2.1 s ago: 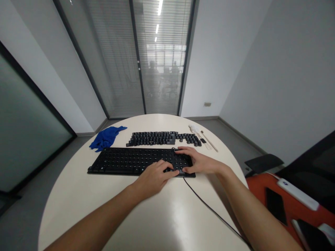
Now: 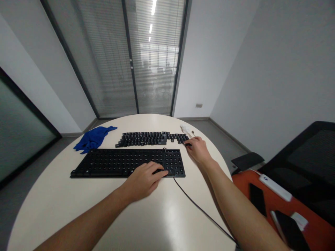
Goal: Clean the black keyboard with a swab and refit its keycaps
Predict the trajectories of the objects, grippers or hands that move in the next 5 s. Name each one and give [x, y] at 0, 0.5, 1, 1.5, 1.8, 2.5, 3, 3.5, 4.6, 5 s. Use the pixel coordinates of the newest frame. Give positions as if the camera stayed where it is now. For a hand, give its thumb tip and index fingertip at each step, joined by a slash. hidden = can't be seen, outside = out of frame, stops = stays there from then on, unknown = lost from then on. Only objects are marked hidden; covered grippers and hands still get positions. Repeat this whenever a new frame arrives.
small black keycap: [187, 145] [175, 160] [176, 169] stops
left hand: [159, 178]/[168, 173] [158, 178]/[167, 173] [159, 178]/[167, 173] [158, 178]/[167, 173] [158, 178]/[167, 173] [159, 178]/[167, 173] [167, 186]/[174, 175] [172, 204]/[180, 180] [174, 209]/[179, 184] [168, 192]/[175, 179]
right hand: [188, 147]/[184, 143] [177, 163]/[174, 160] [179, 172]/[175, 169] [179, 173]/[175, 171] [179, 174]/[175, 172] [178, 174]/[174, 170] [178, 169]/[171, 152] [179, 170]/[171, 153] [179, 171]/[170, 151] [178, 159]/[174, 149]

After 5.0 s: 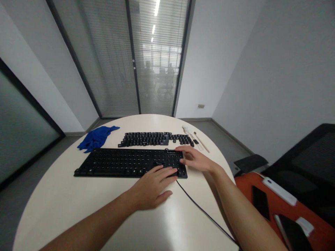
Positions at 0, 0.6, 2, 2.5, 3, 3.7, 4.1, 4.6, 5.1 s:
long black keycap: [192, 144] [193, 145] [186, 150] [184, 167] stops
left hand: [171, 193]/[178, 180] [168, 189]/[175, 178] [167, 189]/[175, 178] [167, 189]/[175, 178] [167, 188]/[175, 178] [168, 188]/[175, 178] [172, 192]/[181, 177] [183, 192]/[186, 175] [182, 193]/[188, 176]
right hand: [180, 160]/[176, 150] [192, 148]/[193, 137] [188, 154]/[185, 147] [188, 174]/[182, 166] [188, 176]/[183, 167] [189, 176]/[183, 170] [187, 177]/[185, 169] [186, 177]/[183, 170] [185, 170]/[181, 168]

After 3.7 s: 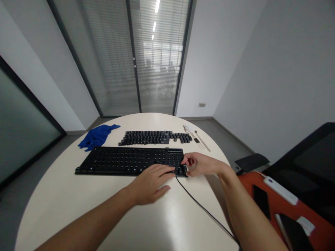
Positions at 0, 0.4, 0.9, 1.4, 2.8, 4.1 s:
left hand: [169, 187]/[176, 177] [173, 191]/[182, 176] [183, 191]/[187, 174] [183, 192]/[188, 175] [178, 187]/[184, 179] [182, 193]/[189, 174]
right hand: [190, 175]/[184, 168] [188, 176]/[186, 168] [187, 176]/[184, 169] [186, 169]/[181, 166] [186, 168]/[186, 168] [183, 167]/[189, 168]

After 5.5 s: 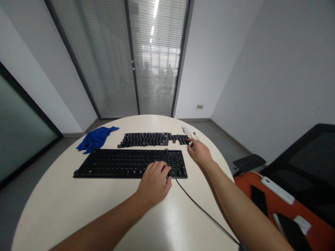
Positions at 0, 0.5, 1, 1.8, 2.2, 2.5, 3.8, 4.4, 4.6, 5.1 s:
small black keycap: [187, 143] [188, 143] [185, 146] [179, 165] [179, 166] stops
left hand: [168, 177]/[171, 171] [168, 177]/[171, 172] [167, 176]/[171, 172] [167, 175]/[171, 172] [168, 176]/[171, 172] [168, 176]/[170, 173] [171, 179]/[179, 169] [171, 177]/[179, 170] [169, 177]/[173, 163] [163, 175]/[164, 160]
right hand: [189, 146]/[188, 141] [189, 145]/[189, 143] [186, 146]/[186, 145] [178, 167]/[178, 166] [178, 168]/[179, 166] [178, 169]/[178, 166] [179, 166]/[174, 149] [179, 162]/[176, 148] [185, 149]/[183, 142] [186, 146]/[185, 143]

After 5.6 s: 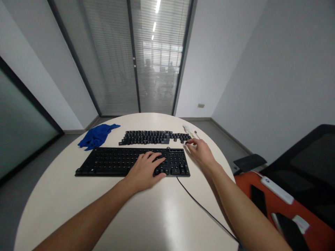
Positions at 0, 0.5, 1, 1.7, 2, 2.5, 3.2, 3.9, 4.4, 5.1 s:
small black keycap: [187, 144] [178, 161] [176, 165] stops
small black keycap: [182, 142] [182, 142] [182, 142] [182, 142] [182, 142] [182, 142] [182, 142] [177, 153] [172, 164] [172, 165]
left hand: [164, 173]/[166, 159] [164, 173]/[166, 159] [164, 173]/[166, 159] [165, 173]/[166, 159] [165, 173]/[165, 159] [165, 173]/[166, 159] [165, 174]/[166, 159] [164, 173]/[166, 159] [164, 173]/[166, 159] [167, 175]/[172, 166]
right hand: [188, 144]/[187, 143] [179, 163]/[178, 161] [180, 167]/[177, 165] [177, 165]/[174, 148] [177, 165]/[174, 149] [177, 167]/[173, 149] [185, 145]/[182, 141] [177, 154]/[177, 154] [174, 166]/[174, 164] [175, 167]/[174, 164]

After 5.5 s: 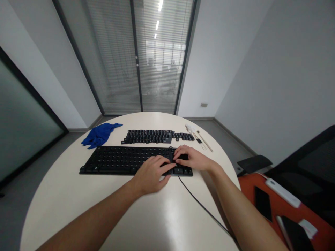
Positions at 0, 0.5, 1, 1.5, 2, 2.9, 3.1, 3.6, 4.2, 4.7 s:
small black keycap: [177, 139] [177, 139] [177, 139] [177, 139] [178, 142] [167, 161] [166, 163] stops
left hand: [169, 175]/[176, 166] [169, 178]/[176, 167] [168, 177]/[175, 168] [167, 176]/[175, 168] [168, 176]/[175, 167] [164, 164]/[169, 160] [164, 164]/[168, 163] [162, 164]/[166, 162] [164, 165]/[166, 164] [164, 165]/[166, 166]
right hand: [176, 161]/[175, 161] [177, 164]/[172, 149] [177, 165]/[172, 148] [178, 144]/[176, 142] [177, 144]/[175, 145] [166, 167]/[170, 157] [165, 167]/[167, 157] [169, 159]/[167, 155] stops

